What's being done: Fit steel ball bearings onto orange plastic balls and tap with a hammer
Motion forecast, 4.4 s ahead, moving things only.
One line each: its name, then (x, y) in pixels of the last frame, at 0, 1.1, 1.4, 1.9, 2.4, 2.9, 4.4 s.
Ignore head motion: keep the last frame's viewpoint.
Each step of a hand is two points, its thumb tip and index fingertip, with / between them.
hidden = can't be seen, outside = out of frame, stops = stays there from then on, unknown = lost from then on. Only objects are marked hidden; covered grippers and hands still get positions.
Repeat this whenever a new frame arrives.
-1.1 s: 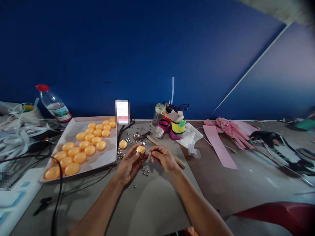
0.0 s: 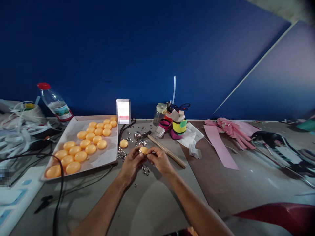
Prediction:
orange plastic ball with steel studs: (143, 151) (144, 151) (134, 144) (138, 147) (141, 148) (144, 150) (144, 151)
left hand: (144, 153)/(143, 147) (146, 154)/(144, 147) (135, 148)/(134, 143) (137, 149)/(136, 143) (141, 151)/(140, 146) (144, 153)/(143, 147) (145, 155)/(143, 148)
right hand: (147, 156)/(148, 155) (147, 153)/(150, 154) (153, 159)/(150, 159) (150, 167)/(146, 167) (150, 155)/(149, 156) (148, 155)/(147, 155) (146, 154)/(149, 154)

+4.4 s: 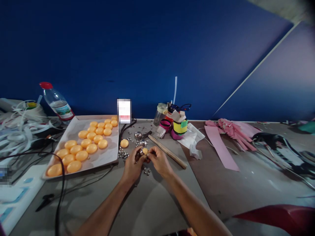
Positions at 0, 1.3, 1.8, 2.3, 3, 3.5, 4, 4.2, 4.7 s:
orange plastic ball with steel studs: (144, 151) (136, 146) (138, 147) (141, 149) (144, 151) (145, 151) (141, 149) (138, 148) (131, 149)
wooden-handled hammer: (165, 149) (165, 149) (165, 149) (165, 149) (165, 149) (165, 149) (165, 149) (163, 146) (152, 150)
left hand: (146, 155)/(143, 148) (137, 148)/(135, 142) (140, 150)/(137, 143) (143, 152)/(140, 145) (145, 154)/(143, 146) (147, 155)/(145, 146) (138, 148)/(142, 147) (134, 146)/(140, 149) (126, 144)/(132, 150)
right hand: (146, 154)/(149, 154) (144, 164)/(142, 166) (151, 159)/(147, 159) (151, 153)/(150, 152) (149, 153)/(149, 154) (153, 150)/(152, 150) (164, 149)/(162, 146) (164, 146)/(161, 144) (157, 151)/(154, 154)

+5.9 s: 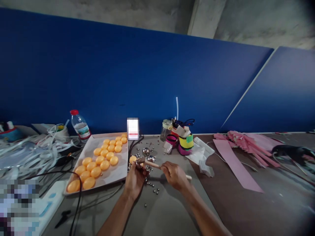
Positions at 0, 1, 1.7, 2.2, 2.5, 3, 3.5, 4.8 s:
wooden-handled hammer: (160, 167) (161, 166) (175, 162) (173, 164) stops
left hand: (136, 160)/(139, 165) (138, 161)/(141, 165) (139, 161)/(143, 160) (140, 160)/(144, 161) (142, 161)/(145, 160) (141, 161)/(144, 161) (141, 161)/(145, 161) (143, 163)/(144, 159)
right hand: (164, 167)/(162, 171) (164, 166)/(161, 171) (172, 159)/(172, 159) (169, 163)/(167, 158) (162, 164)/(158, 156) (158, 160)/(154, 155) (158, 158)/(155, 159) (153, 164)/(151, 162)

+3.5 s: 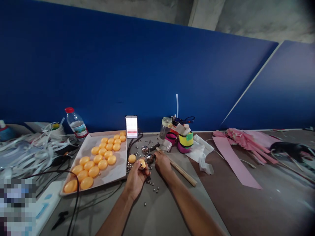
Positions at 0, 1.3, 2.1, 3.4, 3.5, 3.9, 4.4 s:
left hand: (140, 160)/(145, 159) (142, 162)/(143, 157) (145, 164)/(143, 159) (147, 165)/(145, 159) (147, 165)/(145, 159) (147, 164)/(145, 159) (143, 162)/(142, 156)
right hand: (157, 156)/(154, 157) (152, 163)/(151, 160) (151, 166)/(149, 165) (149, 165)/(151, 166) (150, 165)/(152, 166) (151, 162)/(153, 164) (158, 161)/(154, 161)

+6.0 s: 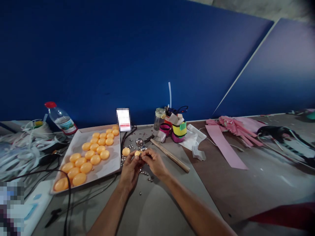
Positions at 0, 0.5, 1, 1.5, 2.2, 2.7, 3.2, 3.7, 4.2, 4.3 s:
orange plastic ball with steel studs: (138, 154) (137, 154) (137, 153) (135, 153) (131, 156) (132, 154) (130, 155) stops
wooden-handled hammer: (167, 153) (167, 153) (167, 153) (167, 153) (149, 155) (153, 152) (151, 154) (153, 154) (156, 149) (162, 146)
left hand: (138, 156)/(136, 153) (140, 157)/(136, 153) (137, 155)/(135, 152) (134, 154)/(135, 150) (127, 152)/(130, 154) (127, 152)/(132, 154) (124, 152)/(130, 153) (125, 152)/(130, 152) (127, 153)/(131, 149) (125, 152)/(131, 149)
right hand: (142, 157)/(143, 158) (143, 157)/(145, 157) (149, 149)/(147, 151) (161, 150)/(160, 143) (151, 156)/(147, 155) (154, 153)/(150, 153) (152, 155)/(148, 155) (153, 152)/(150, 154) (156, 149)/(153, 150) (160, 146)/(156, 144)

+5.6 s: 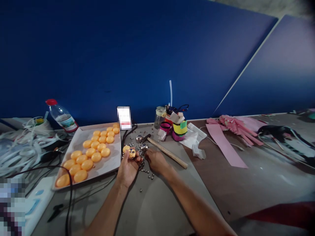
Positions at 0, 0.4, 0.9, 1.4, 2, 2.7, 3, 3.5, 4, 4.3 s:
orange plastic ball with steel studs: (131, 153) (133, 153) (136, 151) (138, 152) (139, 153) (135, 151) (134, 151) (132, 154) (131, 152) (130, 151)
wooden-handled hammer: (165, 151) (165, 151) (165, 151) (165, 151) (165, 151) (165, 151) (162, 145) (150, 154) stops
left hand: (129, 150)/(134, 149) (130, 150)/(135, 148) (135, 152)/(136, 147) (138, 153)/(137, 148) (141, 155)/(138, 149) (133, 151)/(135, 149) (131, 151)/(134, 150) (128, 150)/(130, 151) stops
right hand: (149, 156)/(146, 158) (151, 155)/(147, 157) (146, 152)/(147, 153) (143, 156)/(144, 157) (143, 155)/(145, 156) (161, 151)/(161, 144) (161, 145)/(159, 144) (151, 154)/(149, 156) stops

